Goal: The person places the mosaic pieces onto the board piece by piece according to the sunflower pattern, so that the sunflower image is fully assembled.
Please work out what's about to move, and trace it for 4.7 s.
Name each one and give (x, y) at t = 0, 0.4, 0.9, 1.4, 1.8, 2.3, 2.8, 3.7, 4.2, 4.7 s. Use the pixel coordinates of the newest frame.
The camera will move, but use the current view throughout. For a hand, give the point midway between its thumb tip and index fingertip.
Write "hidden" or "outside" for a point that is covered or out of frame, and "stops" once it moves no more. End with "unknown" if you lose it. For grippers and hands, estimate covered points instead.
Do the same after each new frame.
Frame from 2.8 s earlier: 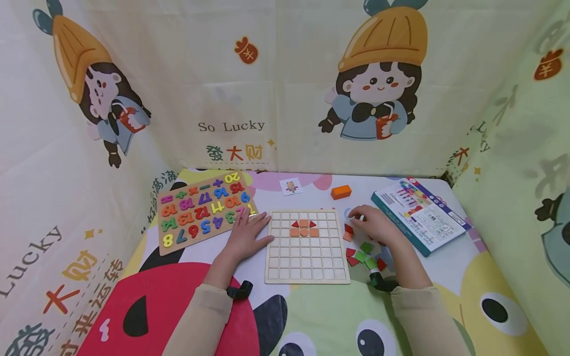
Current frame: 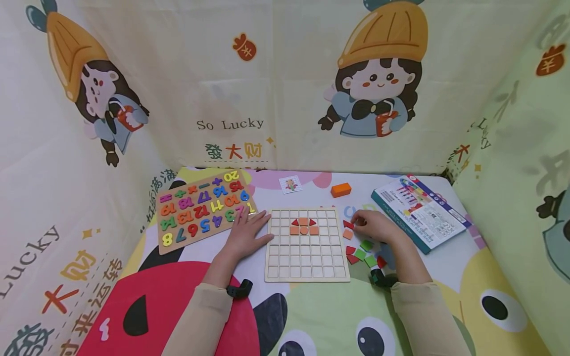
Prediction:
red triangle mosaic piece: (351, 226) (352, 224) (335, 223) (310, 230) (298, 236) (295, 240) stops
right hand: (353, 229) (353, 228) (337, 226) (312, 232) (299, 240) (296, 243) (296, 243) (336, 231) (348, 237) (349, 237)

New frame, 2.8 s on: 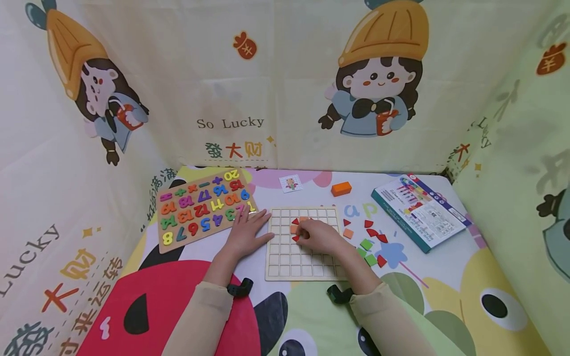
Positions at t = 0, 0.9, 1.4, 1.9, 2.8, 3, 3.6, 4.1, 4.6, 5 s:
orange square mosaic piece: (348, 233) (348, 233) (348, 233) (349, 233) (319, 235) (314, 236) (305, 238) stops
right hand: (297, 242) (336, 230) (348, 236) (349, 236) (322, 239) (315, 240) (308, 242) (307, 242) (310, 238) (336, 225)

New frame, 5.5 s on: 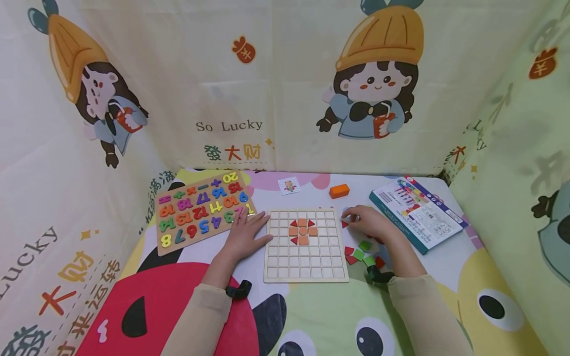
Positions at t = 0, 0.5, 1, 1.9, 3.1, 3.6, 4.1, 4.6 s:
red triangle mosaic piece: (345, 224) (345, 225) (341, 225) (315, 239) stops
right hand: (345, 224) (345, 226) (340, 227) (313, 241) (313, 240) (334, 231) (360, 236) (367, 246)

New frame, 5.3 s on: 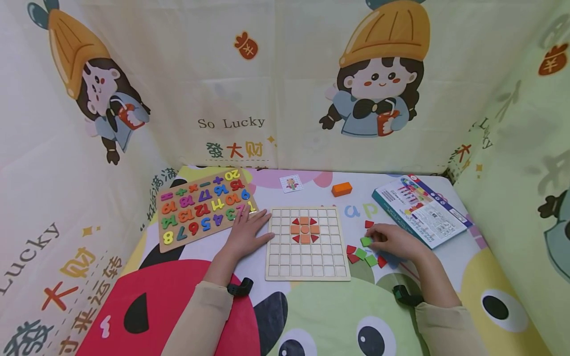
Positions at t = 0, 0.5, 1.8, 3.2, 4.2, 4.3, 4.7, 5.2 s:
green square mosaic piece: (366, 241) (351, 235) (307, 248) stops
right hand: (369, 245) (353, 240) (307, 253) (311, 249) (363, 250) stops

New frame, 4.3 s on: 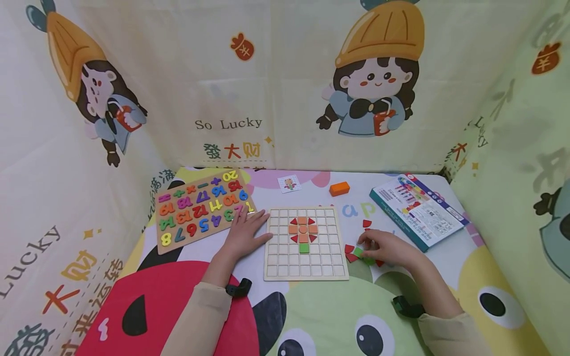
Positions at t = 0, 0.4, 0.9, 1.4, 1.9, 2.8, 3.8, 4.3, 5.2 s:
green square mosaic piece: (358, 252) (359, 252) (358, 249) (358, 246) (357, 242) (316, 246) (305, 259) stops
right hand: (361, 253) (361, 255) (362, 252) (362, 251) (362, 247) (320, 252) (307, 263) (307, 263) (346, 248)

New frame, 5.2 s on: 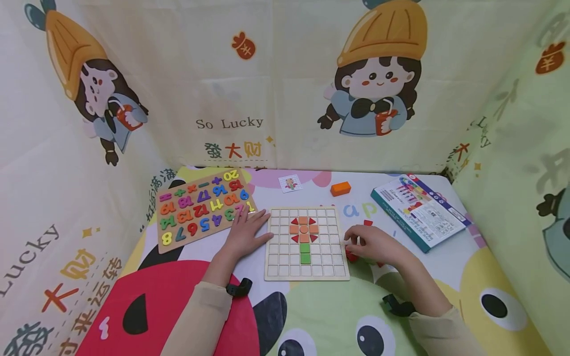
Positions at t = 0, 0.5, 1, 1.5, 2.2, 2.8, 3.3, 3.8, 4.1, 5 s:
green square mosaic piece: (370, 260) (370, 260) (369, 258) (367, 253) (357, 242) (326, 248) (309, 263) (307, 269) stops
right hand: (347, 249) (369, 256) (370, 261) (369, 256) (359, 247) (327, 253) (308, 268) (306, 275) (307, 274) (320, 259)

